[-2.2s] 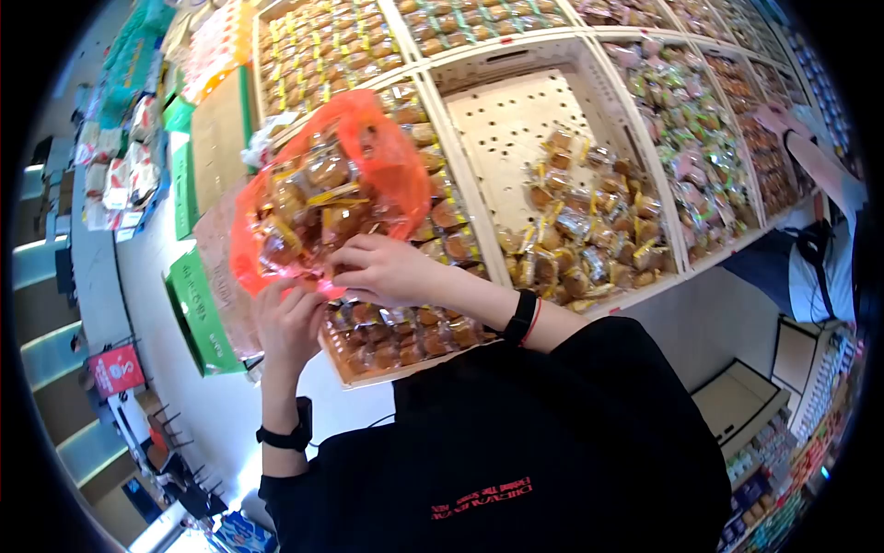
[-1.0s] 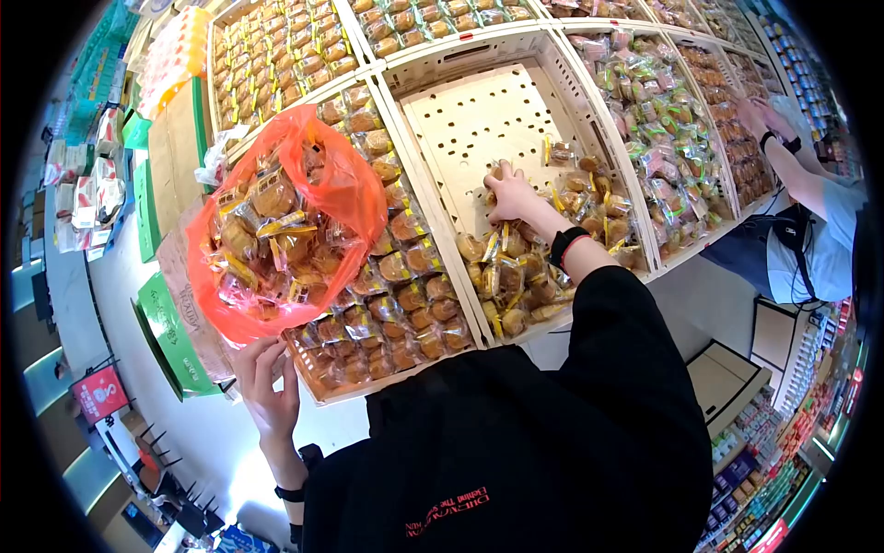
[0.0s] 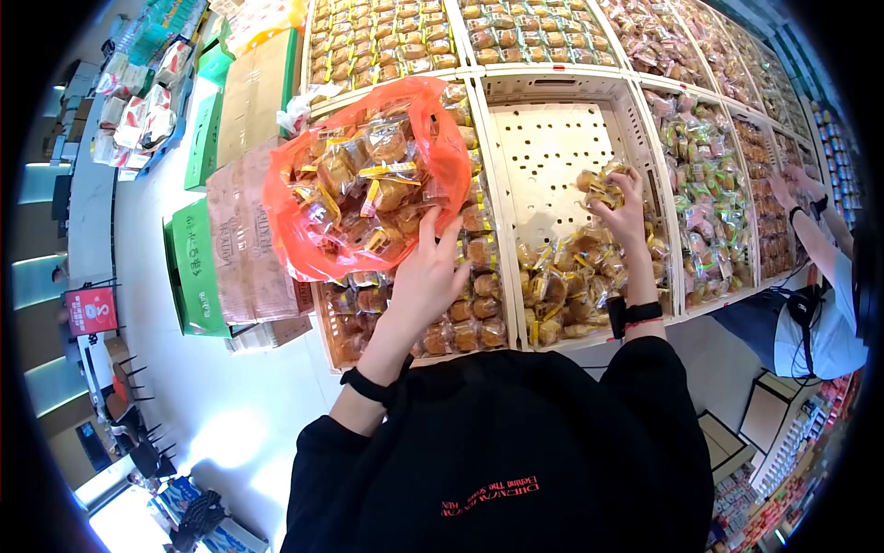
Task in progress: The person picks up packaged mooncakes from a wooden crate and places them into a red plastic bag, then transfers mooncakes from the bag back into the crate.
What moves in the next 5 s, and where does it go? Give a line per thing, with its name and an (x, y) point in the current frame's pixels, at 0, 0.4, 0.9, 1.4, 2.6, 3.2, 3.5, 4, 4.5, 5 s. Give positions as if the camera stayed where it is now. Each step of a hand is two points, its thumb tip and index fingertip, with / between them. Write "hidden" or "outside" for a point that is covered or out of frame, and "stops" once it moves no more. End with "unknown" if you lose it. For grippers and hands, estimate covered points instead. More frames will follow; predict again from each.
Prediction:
handful of wrapped mooncakes: (602, 187) (616, 156) (390, 166) (391, 171) (421, 180) hidden hidden hidden hidden hidden
wrapped mooncake: hidden hidden (510, 169) hidden hidden (518, 177) (511, 177) (465, 304) (365, 379) (334, 348)
left hand: (465, 257)/(459, 223) (499, 222)/(479, 177) (510, 234)/(489, 190) (502, 222)/(487, 180) (520, 234)/(504, 161) (452, 312)/(461, 273) (440, 298)/(442, 265) (413, 335)/(439, 313) (363, 377)/(364, 356) (340, 341)/(348, 320)
right hand: (595, 198)/(607, 178) (624, 170)/(636, 138) (395, 190)/(398, 142) (406, 198)/(397, 134) (508, 146)/(486, 133) (527, 169)/(539, 165) (521, 162)/(525, 167) (508, 308)/(503, 306) (418, 365)/(404, 351) (371, 348)/(380, 347)

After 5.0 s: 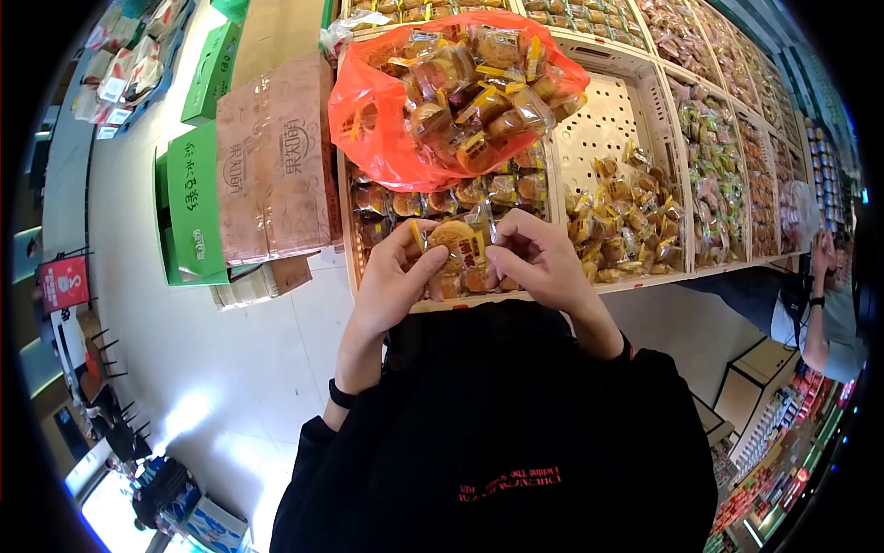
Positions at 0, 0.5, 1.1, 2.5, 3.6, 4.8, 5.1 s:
wrapped mooncake: (453, 245) (446, 246) (510, 245) (537, 65) stops
wrapped mooncake: hidden hidden hidden hidden (584, 187) (570, 216) (572, 213)
left hand: (442, 245)/(444, 224) (420, 229)/(434, 225) (474, 229)/(474, 242) (473, 230)/(464, 220) (507, 219)/(504, 203) (534, 209)/(528, 200) (538, 207)/(520, 197)
right hand: (490, 249)/(497, 249) (477, 254)/(483, 252) (521, 247)/(517, 230) (547, 61)/(554, 59) (577, 192)/(575, 177) (580, 208)/(577, 220) (581, 213)/(581, 219)

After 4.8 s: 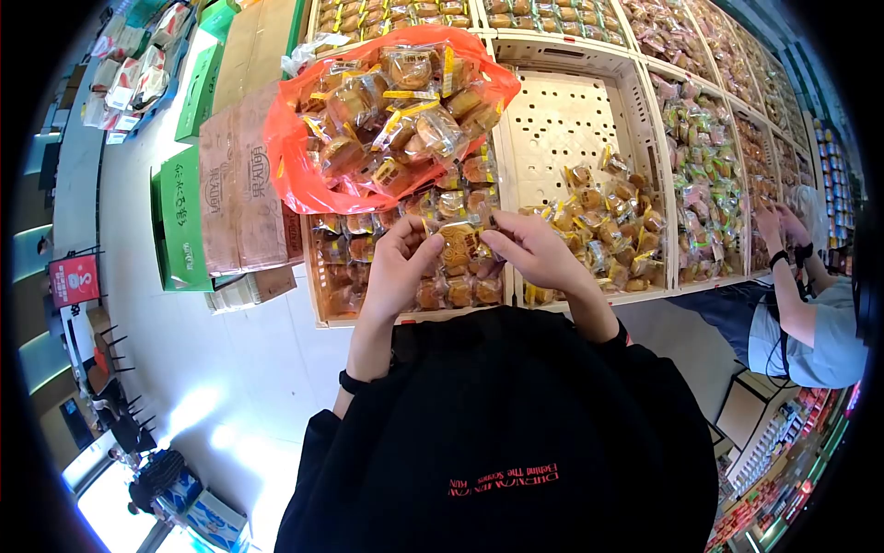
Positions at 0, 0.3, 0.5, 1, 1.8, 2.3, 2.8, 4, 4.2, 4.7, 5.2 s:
wrapped mooncake: (460, 243) (468, 239) (471, 233) (556, 92) (529, 76) stops
wrapped mooncake: hidden hidden hidden hidden hidden (537, 207) (537, 218) (446, 252) (450, 254) (461, 224) (573, 95)
left hand: (439, 234)/(437, 223) (447, 230)/(433, 220) (463, 239)/(444, 223) (446, 222)/(438, 199) (437, 231)/(426, 210) (399, 237)/(399, 217) (410, 258)/(413, 233) (413, 248)/(405, 264) (418, 250)/(408, 267) (433, 229)/(427, 241) (436, 230)/(435, 229)
right hand: (485, 232)/(487, 244) (491, 235)/(498, 241) (485, 240)/(490, 227) (564, 92)/(561, 93) (538, 70)/(558, 74) (541, 219)/(530, 204) (545, 235)/(540, 218) (472, 223)/(478, 230) (479, 225)/(484, 233) (480, 227)/(480, 200) (576, 97)/(581, 96)

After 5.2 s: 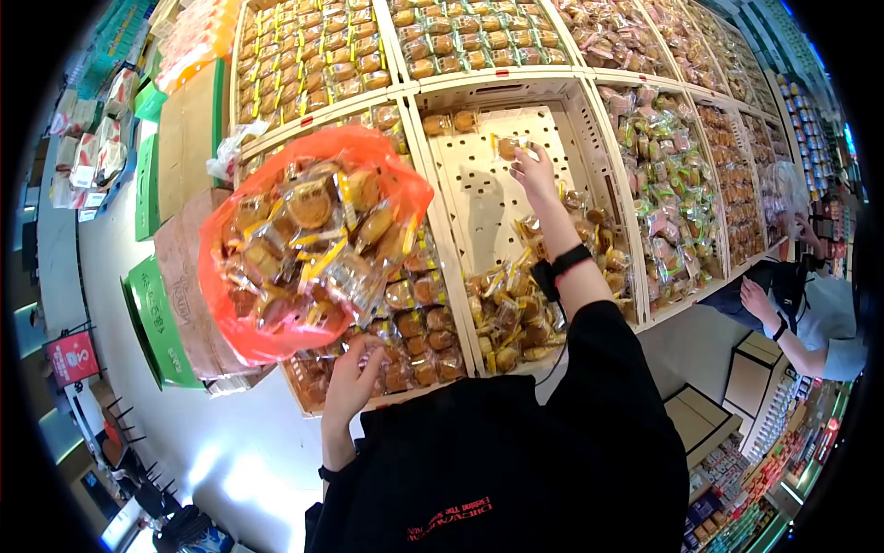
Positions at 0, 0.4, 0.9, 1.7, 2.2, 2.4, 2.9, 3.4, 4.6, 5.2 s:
wrapped mooncake: (510, 148) (492, 119) stops
wrapped mooncake: hidden hidden hidden (521, 278) (413, 368) (392, 373) (360, 370) (385, 385) (537, 159) (517, 117)
left hand: (380, 346)/(381, 342) (378, 339)/(377, 335) (378, 341)/(375, 335) (370, 368)/(372, 356) (404, 380)/(398, 361) (386, 383)/(375, 379) (367, 373)/(362, 349) (388, 393)/(385, 376) (377, 345)/(374, 326) (377, 343)/(374, 328)
right hand: (515, 146)/(522, 140) (490, 117)/(504, 112) (507, 122)/(524, 121) (519, 283)/(527, 255) (432, 376)/(417, 322) (419, 367)/(401, 344) (392, 403)/(375, 403) (406, 363)/(402, 355) (551, 161)/(550, 158) (528, 113)/(528, 112)

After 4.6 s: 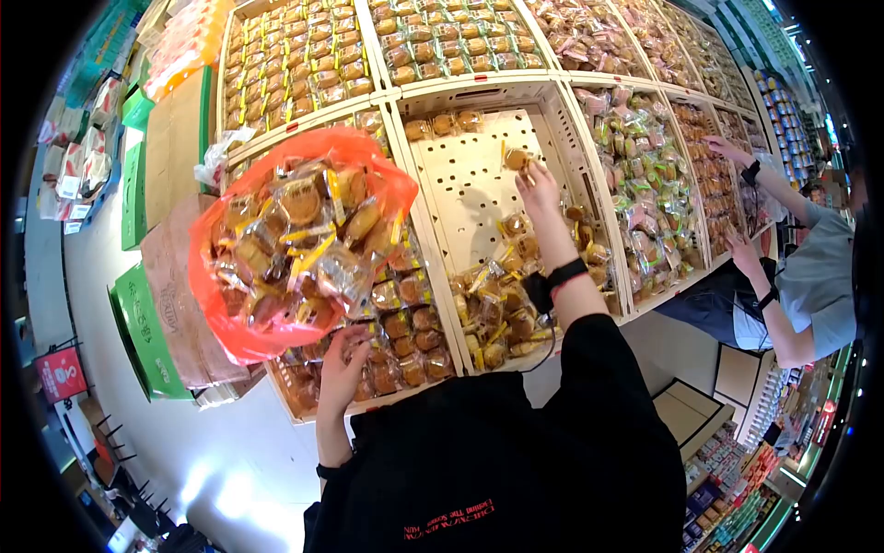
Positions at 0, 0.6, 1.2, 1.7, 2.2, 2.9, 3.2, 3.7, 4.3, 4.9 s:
wrapped mooncake: (515, 159) (495, 120) stops
wrapped mooncake: hidden hidden hidden (474, 284) (462, 305) (412, 355) (408, 345) (384, 359) (426, 313) (532, 125)
left hand: (366, 342)/(362, 324) (365, 344)/(361, 329) (370, 333)/(366, 324) (365, 353)/(361, 331) (388, 368)/(379, 341) (394, 376)/(392, 381) (389, 374)/(392, 365) (372, 367)/(371, 361) (382, 356)/(378, 345) (371, 335)/(368, 323)
right hand: (529, 160)/(528, 157) (506, 117)/(506, 116) (501, 141)/(502, 138) (480, 292)/(483, 271) (472, 282)/(476, 278) (414, 361)/(412, 340) (413, 355)/(407, 330) (401, 373)/(397, 350) (442, 305)/(444, 308) (547, 125)/(546, 123)

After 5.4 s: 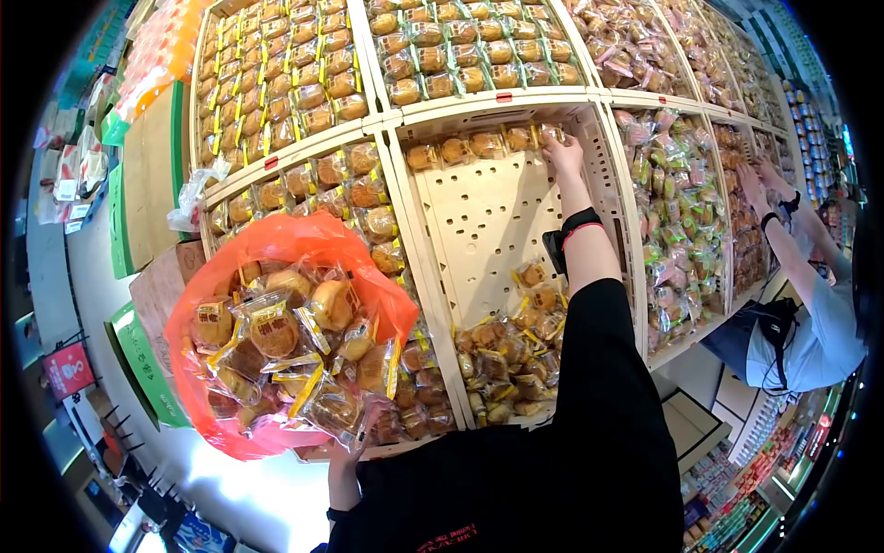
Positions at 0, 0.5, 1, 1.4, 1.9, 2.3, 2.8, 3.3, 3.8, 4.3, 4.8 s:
wrapped mooncake: hidden hidden (469, 344) (473, 349) (472, 360) (474, 364) (467, 438) (412, 481) (430, 447) (406, 486) (401, 472)
left hand: (378, 406)/(376, 388) (376, 406)/(374, 388) (375, 431)/(371, 407) (335, 454)/(331, 431) (324, 467)/(321, 446) (327, 469)/(325, 449) (385, 478)/(377, 449) (411, 501)/(385, 464) (390, 494)/(401, 484) (407, 499)/(395, 473) (400, 488)/(393, 468)
right hand: (543, 127)/(556, 130) (541, 152)/(557, 145) (463, 354)/(469, 326) (471, 373)/(462, 334) (471, 371)/(460, 344) (474, 371)/(461, 348) (483, 439)/(465, 414) (421, 501)/(393, 453) (450, 442)/(436, 449) (414, 491)/(422, 468) (414, 474)/(422, 464)

